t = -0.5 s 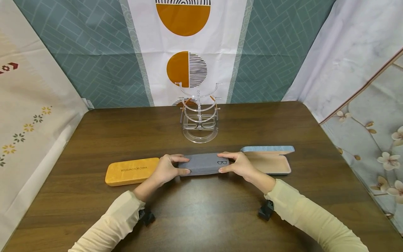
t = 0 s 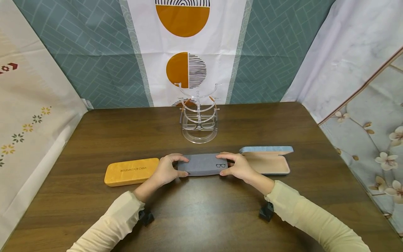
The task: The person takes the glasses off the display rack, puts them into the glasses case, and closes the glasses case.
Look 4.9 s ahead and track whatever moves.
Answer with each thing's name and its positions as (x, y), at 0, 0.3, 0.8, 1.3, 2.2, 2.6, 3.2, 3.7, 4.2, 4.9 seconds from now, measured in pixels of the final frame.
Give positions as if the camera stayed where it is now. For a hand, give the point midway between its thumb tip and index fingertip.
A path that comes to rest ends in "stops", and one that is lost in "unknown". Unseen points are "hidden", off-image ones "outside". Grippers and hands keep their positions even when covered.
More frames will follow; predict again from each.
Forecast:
left hand: (187, 168) (185, 169) (181, 161) (179, 156) (175, 137) (175, 130) (173, 122) (172, 118) (173, 116) (176, 117)
right hand: (216, 166) (217, 165) (220, 160) (223, 152) (223, 131) (222, 126) (221, 120) (218, 116) (217, 115) (214, 115)

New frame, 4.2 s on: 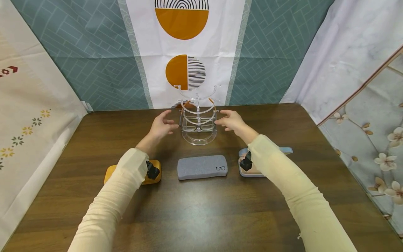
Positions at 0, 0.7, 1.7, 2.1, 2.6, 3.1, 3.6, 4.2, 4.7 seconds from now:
left hand: (172, 118) (176, 118) (179, 121) (179, 120) (180, 121) (180, 122) (180, 123) (180, 125) (180, 128)
right hand: (216, 116) (213, 117) (213, 117) (212, 117) (213, 117) (214, 118) (215, 119) (216, 121) (217, 124)

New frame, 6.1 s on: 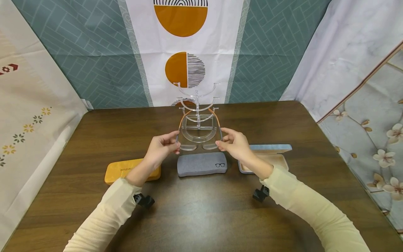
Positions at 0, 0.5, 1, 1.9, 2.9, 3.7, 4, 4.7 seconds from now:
glasses with orange and dark temples: (199, 145) (198, 150) (196, 156) (199, 159) stops
left hand: (178, 138) (176, 143) (172, 148) (176, 155) (181, 160) stops
right hand: (216, 135) (216, 139) (216, 145) (218, 147) (220, 147) stops

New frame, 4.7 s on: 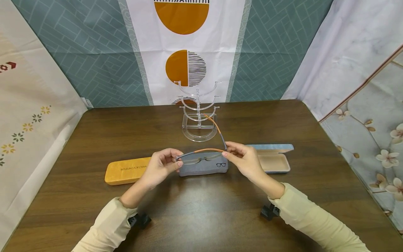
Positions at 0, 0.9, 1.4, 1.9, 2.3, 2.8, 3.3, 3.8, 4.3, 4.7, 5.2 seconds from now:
left hand: (181, 161) (180, 157) (179, 158) (179, 156) (178, 155) (177, 155) (176, 155) (178, 155) (178, 155) (180, 156) (184, 161)

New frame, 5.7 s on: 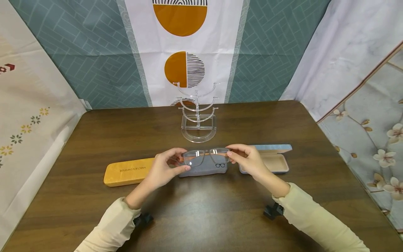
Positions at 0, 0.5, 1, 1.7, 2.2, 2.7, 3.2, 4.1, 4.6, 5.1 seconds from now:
glasses with orange and dark temples: (207, 155) (212, 153) (220, 154) (231, 153) (241, 154) (248, 156) (256, 157) (263, 159) (264, 160) (264, 162)
left hand: (187, 161) (192, 160) (200, 160) (212, 159) (221, 158) (228, 160) (235, 161) (244, 161) stops
right hand: (226, 151) (230, 155) (239, 156) (250, 156) (258, 156) (266, 159) (274, 161) (280, 163) (280, 163) (279, 166)

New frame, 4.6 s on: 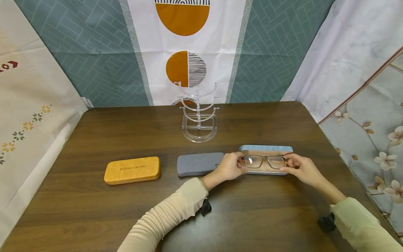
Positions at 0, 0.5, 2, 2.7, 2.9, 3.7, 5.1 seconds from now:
left hand: (244, 163) (245, 163) (241, 143) (247, 143) (248, 144) (249, 148) (242, 160)
right hand: (281, 164) (279, 167) (292, 152) (286, 144) (286, 143) (282, 146) (277, 159)

